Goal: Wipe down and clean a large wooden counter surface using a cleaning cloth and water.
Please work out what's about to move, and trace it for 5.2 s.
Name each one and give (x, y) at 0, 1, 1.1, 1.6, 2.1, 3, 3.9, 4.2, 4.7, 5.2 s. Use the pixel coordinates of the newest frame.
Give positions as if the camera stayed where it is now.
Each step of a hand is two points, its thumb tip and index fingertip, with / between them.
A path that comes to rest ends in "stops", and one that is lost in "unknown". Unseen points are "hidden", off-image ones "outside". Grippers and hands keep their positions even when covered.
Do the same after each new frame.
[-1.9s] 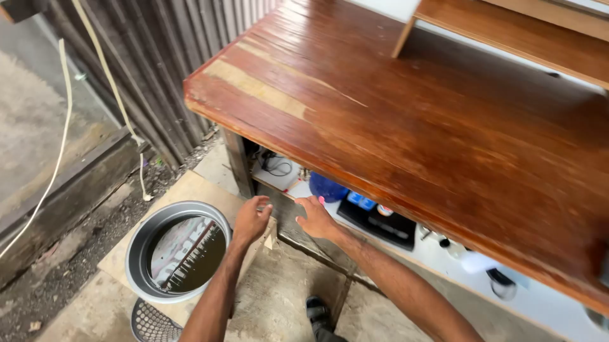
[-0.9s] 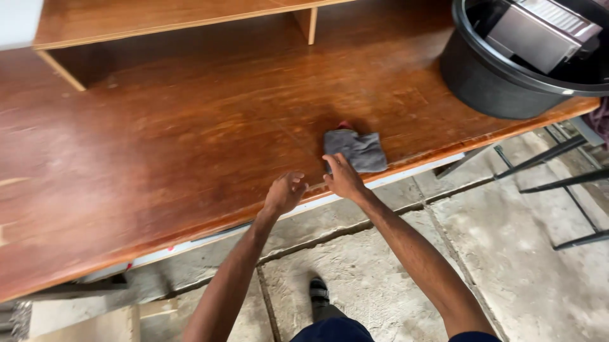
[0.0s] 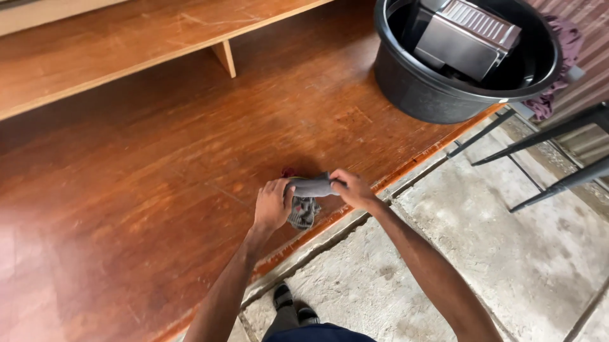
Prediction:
folded gray cloth: (311, 186) (381, 164) (385, 163) (380, 141) (376, 144) (369, 135) (369, 135) (369, 135) (369, 135) hidden
maroon and gray sock rag: (302, 208) (302, 208) (302, 208) (302, 208) (302, 208) (257, 211) (146, 301) (148, 268) (109, 208) (48, 157)
left hand: (292, 189)/(289, 184) (358, 144)/(352, 152) (360, 145)/(354, 151) (373, 147)/(370, 131) (374, 154)/(364, 137) (268, 226)/(255, 207) (169, 309)/(145, 298) (171, 273)/(146, 264) (129, 214)/(107, 205) (65, 163)/(45, 154)
right hand: (330, 186)/(327, 180) (396, 142)/(396, 142) (396, 140)/(396, 139) (372, 140)/(367, 127) (369, 142)/(365, 129) (261, 222)/(252, 202) (156, 311)/(134, 298) (156, 273)/(137, 261) (116, 211)/(98, 200) (55, 159)/(39, 147)

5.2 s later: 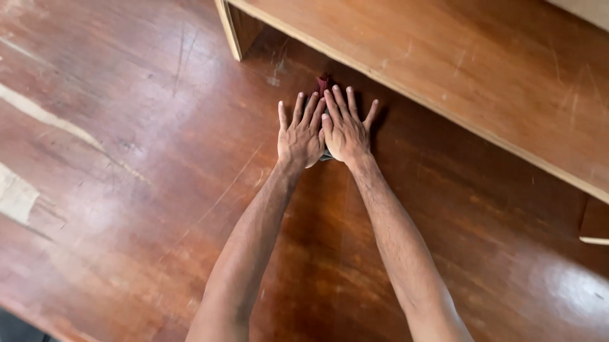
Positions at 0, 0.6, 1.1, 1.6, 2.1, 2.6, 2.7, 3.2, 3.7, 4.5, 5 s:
maroon and gray sock rag: (323, 109) (313, 126) (231, 233) outside (50, 306) outside outside outside outside (68, 267) (229, 281)
left hand: (326, 127)/(323, 101) (317, 147)/(313, 120) (242, 257)/(235, 222) outside/(144, 330) (72, 330)/(53, 298) outside outside outside outside (92, 297)/(87, 260) (232, 319)/(241, 280)
right hand: (324, 117)/(327, 92) (313, 135)/(315, 110) (238, 243)/(235, 212) outside/(145, 318) (69, 317)/(57, 282) outside outside outside outside (94, 286)/(100, 250) (244, 301)/(256, 269)

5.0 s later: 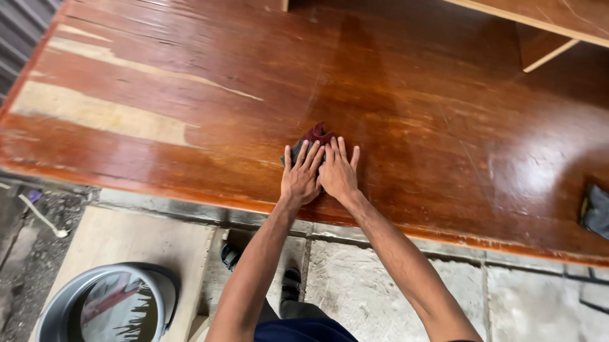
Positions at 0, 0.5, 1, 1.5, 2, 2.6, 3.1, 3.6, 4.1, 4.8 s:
maroon and gray sock rag: (315, 150) (262, 120) (151, 98) (79, 95) (39, 125) (81, 185) (266, 102) (279, 101) (179, 84) (81, 58)
left hand: (323, 175)/(323, 147) (272, 144)/(267, 119) (166, 116)/(155, 94) (96, 112)/(79, 90) (54, 137)/(34, 125) (106, 187)/(92, 188) (277, 116)/(268, 102) (288, 129)/(285, 105) (197, 110)/(187, 85) (107, 81)/(88, 57)
right hand: (325, 166)/(327, 144) (272, 136)/(268, 112) (168, 113)/(155, 87) (97, 107)/(81, 82) (54, 135)/(40, 122) (98, 178)/(71, 180) (277, 93)/(266, 91) (289, 116)/(287, 93) (193, 98)/(188, 74) (98, 71)/(90, 49)

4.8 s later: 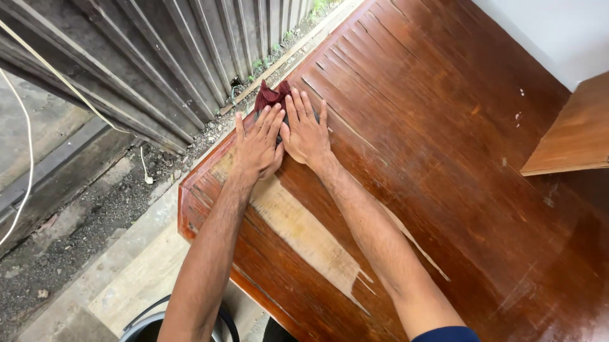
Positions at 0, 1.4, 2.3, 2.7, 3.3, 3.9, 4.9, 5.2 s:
maroon and gray sock rag: (275, 106) (449, 175) (521, 276) (455, 207) (348, 102) (316, 74) (516, 180) (540, 251)
left hand: (286, 143)/(283, 110) (463, 194)/(464, 168) (486, 296)/(526, 272) (450, 233)/(463, 204) (348, 129)/(354, 95) (305, 86)/(299, 60) (504, 198)/(522, 175) (530, 253)/(554, 239)
right hand: (283, 126)/(287, 97) (458, 164)/(449, 156) (516, 293)/(540, 268) (448, 222)/(464, 193) (345, 118)/(353, 85) (297, 73)/(294, 60) (528, 172)/(526, 161) (549, 244)/(561, 233)

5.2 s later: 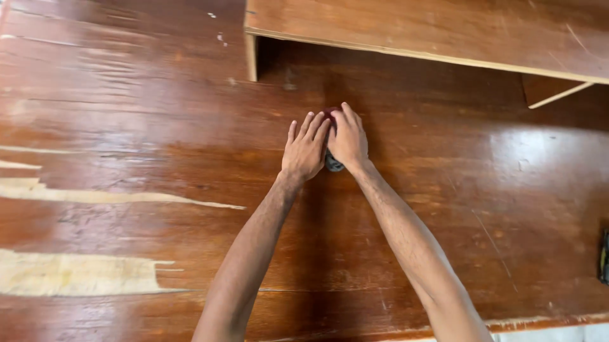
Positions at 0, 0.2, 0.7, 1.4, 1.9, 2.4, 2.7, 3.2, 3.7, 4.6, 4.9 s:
maroon and gray sock rag: (330, 139) (332, 137) (220, 120) (23, 107) (24, 91) (199, 57) (254, 80) (147, 78) (24, 70) (108, 32) (235, 37)
left hand: (324, 147)/(329, 122) (316, 165)/(324, 135) (211, 155)/(207, 123) (26, 142)/(3, 115) (33, 126)/(14, 107) (127, 109)/(118, 89) (204, 116)/(201, 97) (61, 106)/(38, 89) (27, 106)/outside (55, 106)/(21, 81) (66, 104)/(53, 86)
right hand: (332, 128)/(332, 113) (325, 148)/(327, 120) (215, 136)/(210, 106) (22, 124)/outside (6, 84)/outside (193, 38)/(189, 29) (241, 88)/(249, 69) (119, 82)/(131, 61) (8, 82)/outside (103, 10)/(103, 9) (234, 35)/(239, 29)

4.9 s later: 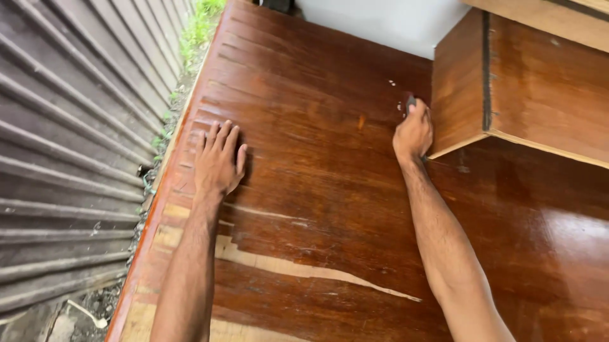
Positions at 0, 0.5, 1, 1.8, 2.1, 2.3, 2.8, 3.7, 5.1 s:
maroon and gray sock rag: (410, 107) (345, 110) (223, 95) (420, 85) (461, 102) (492, 105) (596, 138) outside (497, 73)
left hand: (246, 146)/(238, 127) (255, 135)/(237, 114) (229, 136)/(205, 109) (337, 135)/(335, 108) (458, 148)/(463, 115) (495, 143)/(487, 109) (607, 173)/(591, 140) outside (508, 104)/(476, 76)
right hand: (412, 107)/(416, 101) (324, 104)/(334, 90) (204, 98)/(196, 89) (401, 80)/(396, 75) (449, 115)/(448, 94) (467, 128)/(474, 98) (580, 150)/(580, 130) outside (466, 84)/(471, 61)

